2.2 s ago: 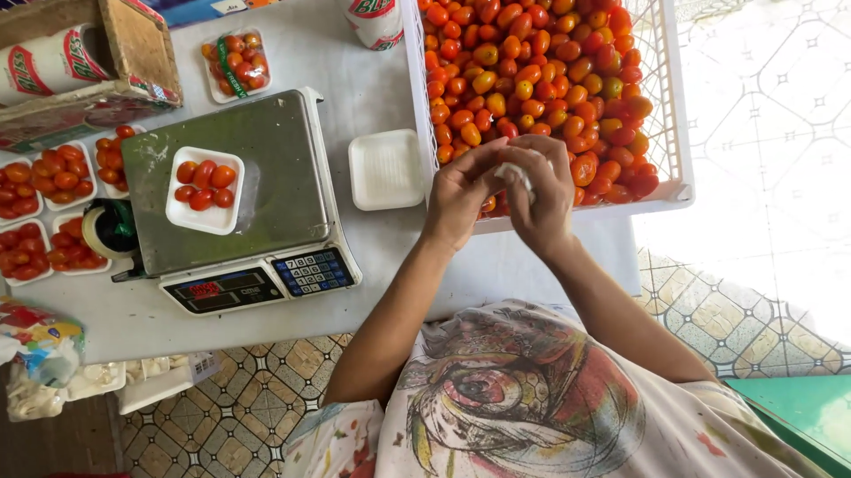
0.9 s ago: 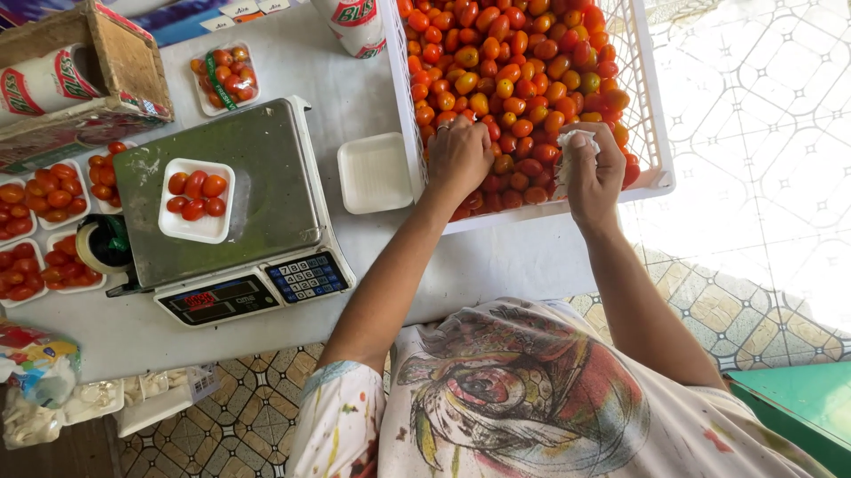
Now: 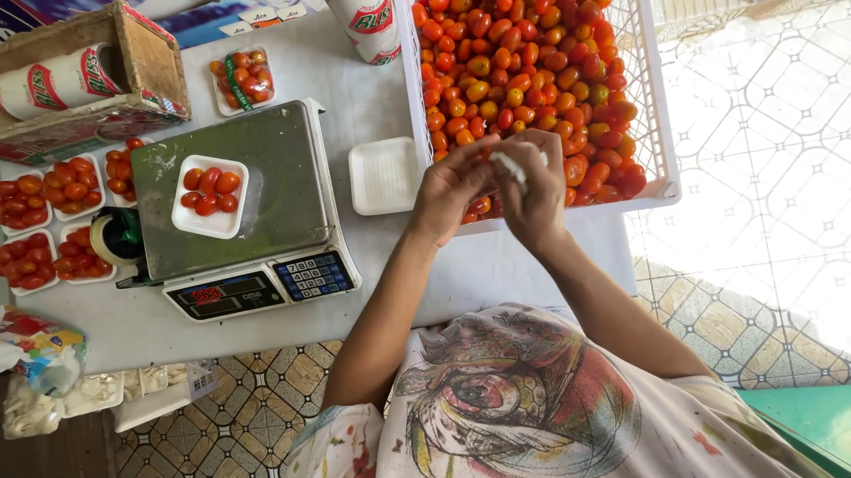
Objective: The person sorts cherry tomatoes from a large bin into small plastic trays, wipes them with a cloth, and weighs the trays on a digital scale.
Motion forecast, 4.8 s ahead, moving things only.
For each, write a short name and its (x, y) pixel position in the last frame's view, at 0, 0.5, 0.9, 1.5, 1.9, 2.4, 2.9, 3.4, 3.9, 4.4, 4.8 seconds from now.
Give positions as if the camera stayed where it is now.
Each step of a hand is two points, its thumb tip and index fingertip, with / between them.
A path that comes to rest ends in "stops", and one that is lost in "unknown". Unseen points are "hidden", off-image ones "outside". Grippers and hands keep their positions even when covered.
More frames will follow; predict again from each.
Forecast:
small crumpled white tissue: (511, 166) (515, 166) (508, 161) (519, 163) (519, 169) (527, 169) (518, 202) (516, 179) (514, 184) (510, 184) (524, 182)
large red cherry tomato: (489, 157) (490, 175) (489, 170) (496, 177) (501, 183) (495, 179) (506, 191) (490, 189) (495, 198) (490, 200) (518, 205)
left hand: (491, 167)/(494, 137) (505, 188)/(501, 155) (498, 182)/(491, 159) (501, 194)/(492, 160) (505, 203)/(502, 171) (497, 191)/(489, 162) (506, 206)/(510, 179) (505, 199)/(493, 175) (502, 200)/(499, 180) (498, 211)/(486, 187) (522, 219)/(515, 186)
right hand: (502, 157)/(498, 144) (506, 159)/(511, 155) (501, 157)/(508, 152) (512, 150)/(503, 149) (508, 154)/(504, 162) (519, 163)/(516, 158) (509, 167)/(497, 181) (492, 172)/(496, 164) (492, 177)/(494, 162) (492, 169)/(488, 178) (511, 163)/(510, 173)

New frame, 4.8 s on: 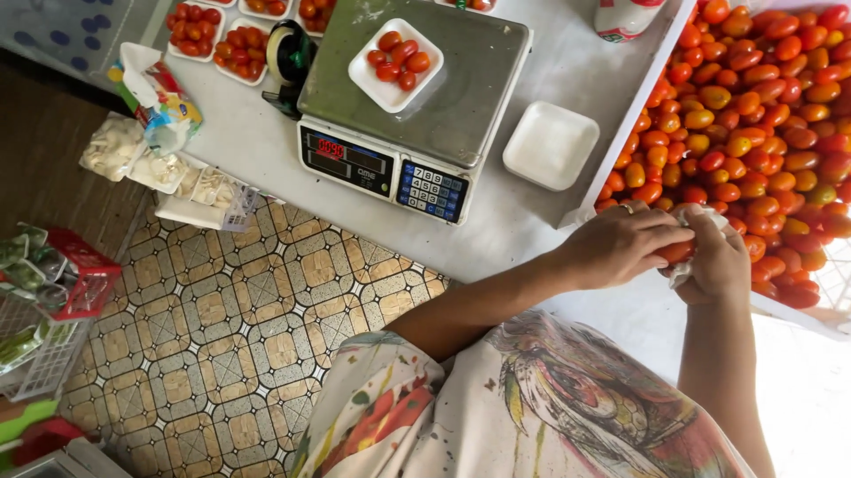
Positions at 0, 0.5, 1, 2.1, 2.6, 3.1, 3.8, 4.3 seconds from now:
small crumpled white tissue: (691, 232) (700, 221) (696, 221) (714, 215) (674, 219) (640, 253) (723, 262) (843, 264)
large red cherry tomato: (674, 248) (674, 253) (690, 228) (671, 200) (632, 213) (645, 212) (364, 70) (380, 66)
left hand: (666, 262)/(689, 230) (670, 264)/(688, 237) (679, 250)/(693, 205) (652, 200)/(661, 181) (640, 236)/(646, 201) (638, 226)/(640, 193) (358, 63)/(356, 66) (529, 81)/(537, 57)
right hand: (692, 207)/(683, 215) (692, 204)/(681, 220) (743, 201)/(684, 206) (722, 207)/(696, 203) (675, 205)/(667, 204) (641, 211)/(613, 231) (744, 235)/(720, 235) outside/(847, 259)

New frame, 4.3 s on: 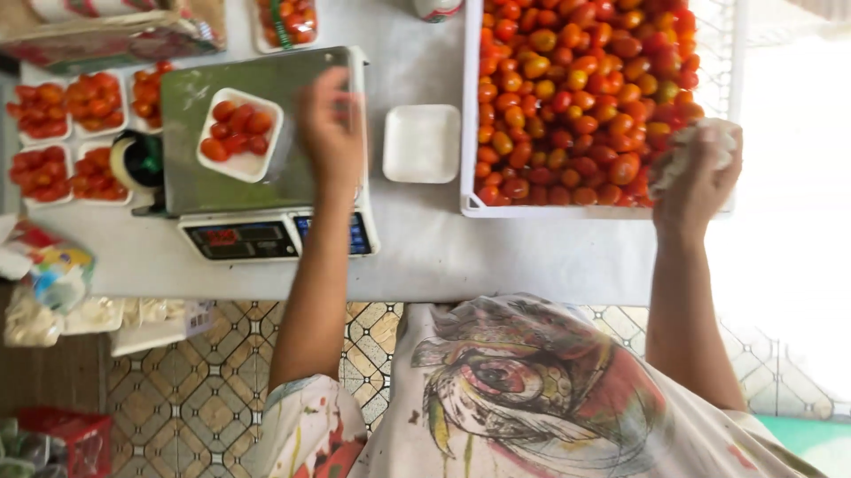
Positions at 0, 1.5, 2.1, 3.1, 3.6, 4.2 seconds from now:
small crumpled white tissue: (694, 150) (581, 135) (562, 165) (459, 237) (454, 231) (440, 244)
red cherry tomato with orange end: hidden (550, 156) (517, 170) (444, 252) (419, 234) (424, 248)
left hand: (354, 104)/(348, 82) (554, 178)/(549, 141) (529, 187)/(531, 152) (456, 254)/(448, 238) (438, 242)/(418, 213) (432, 257)/(422, 231)
right hand: (705, 132)/(696, 144) (571, 130)/(563, 130) (590, 131)/(543, 143) (463, 238)/(450, 211) (457, 216)/(443, 210) (432, 227)/(424, 234)

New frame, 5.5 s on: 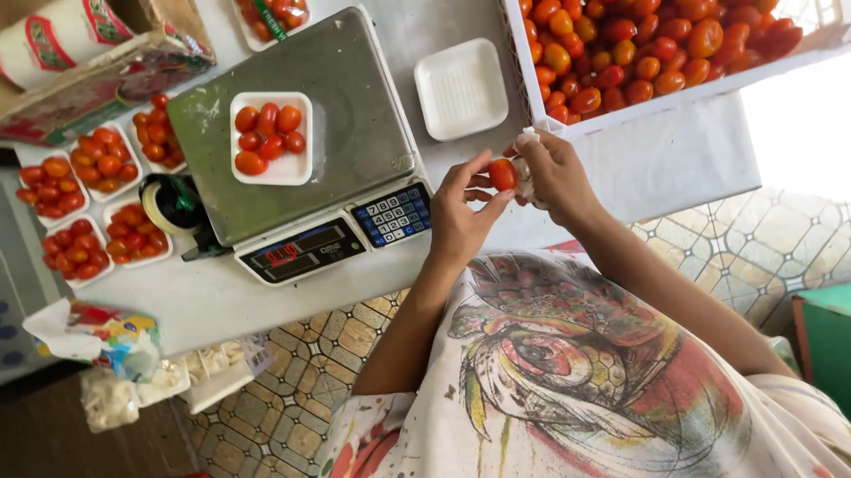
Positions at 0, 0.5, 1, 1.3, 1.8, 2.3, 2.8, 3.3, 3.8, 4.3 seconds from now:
small crumpled white tissue: (525, 166) (509, 179) (499, 165) (500, 154) (496, 159) (497, 198) (478, 152) (491, 197) (504, 203) (508, 198)
red cherry tomato with orange end: (501, 174) (499, 193) (480, 178) (492, 192) (484, 193) (463, 155) (454, 181) (459, 167) (325, 145) (284, 168)
left hand: (511, 190)/(487, 147) (503, 213)/(497, 173) (489, 194)/(477, 163) (495, 204)/(488, 169) (491, 203)/(491, 175) (471, 171)/(455, 139) (480, 191)/(463, 167) (473, 184)/(456, 152) (348, 159)/(316, 144) (302, 188)/(275, 156)
right hand: (515, 139)/(507, 154) (501, 166)/(491, 176) (494, 154)/(488, 164) (493, 147)/(485, 164) (492, 158)/(484, 173) (482, 157)/(476, 171) (474, 152)/(473, 161) (472, 155)/(463, 190) (484, 163)/(480, 188) (493, 163)/(493, 189)

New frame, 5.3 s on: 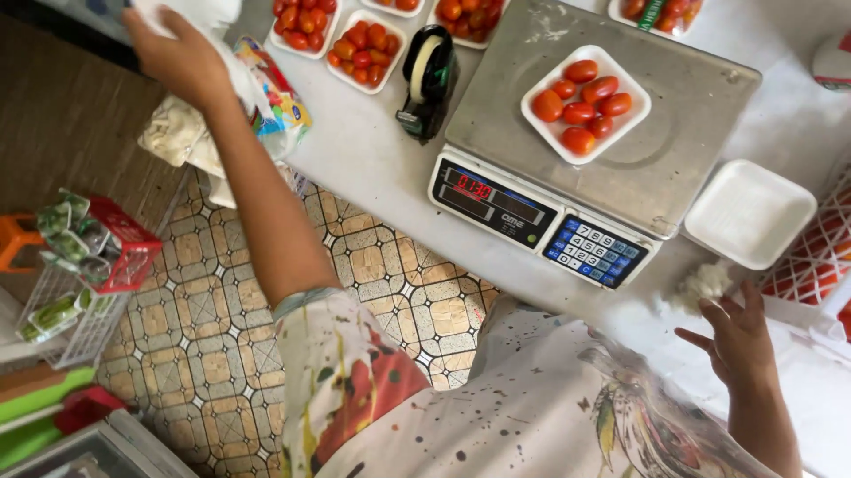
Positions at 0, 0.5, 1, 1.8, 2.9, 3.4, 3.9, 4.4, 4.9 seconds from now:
large white tissue sheet: (206, 33) (694, 232) (809, 421) outside outside outside outside outside outside
left hand: (155, 14)/(124, 8) (721, 286)/(751, 250) outside outside outside outside outside outside outside
right hand: (704, 300)/(741, 276) (799, 280)/(731, 250) outside outside outside outside outside outside outside

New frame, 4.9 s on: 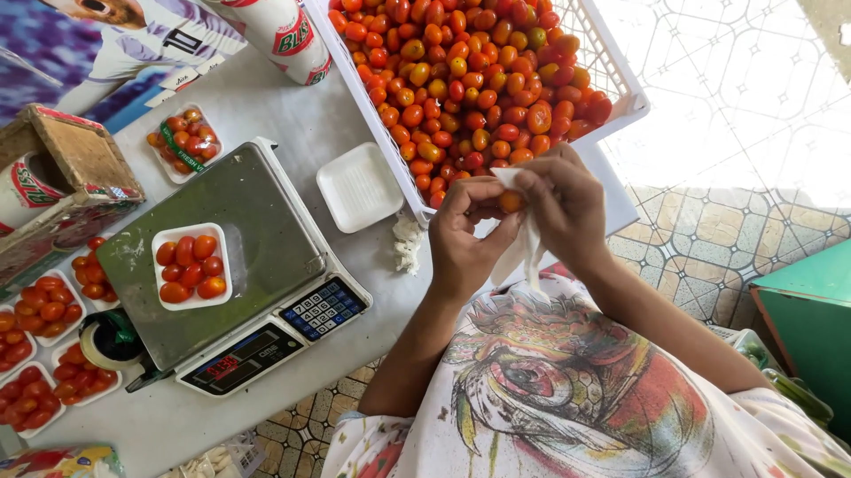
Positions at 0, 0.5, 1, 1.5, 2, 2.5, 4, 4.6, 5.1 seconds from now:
large white tissue sheet: (521, 228) (525, 243) (522, 236) (537, 255) (530, 256) (540, 251) (542, 250) (536, 231) (552, 239)
small yellow-orange cherry tomato: (511, 200) (513, 194) (514, 193) (497, 184) (289, 221) (189, 297) stops
left hand: (525, 212)/(506, 189) (519, 211)/(504, 181) (519, 212)/(504, 178) (506, 198)/(479, 183) (291, 228)/(270, 224) (188, 296)/(182, 297) (181, 290)/(185, 299) (505, 267)/(481, 204) (456, 158)/(464, 145)
right hand: (517, 178)/(509, 173) (529, 171)/(521, 181) (536, 171)/(527, 187) (507, 173)/(511, 165) (495, 194)/(487, 204) (517, 183)/(506, 195) (517, 185)/(508, 195) (553, 160)/(534, 168) (554, 219)/(547, 203)

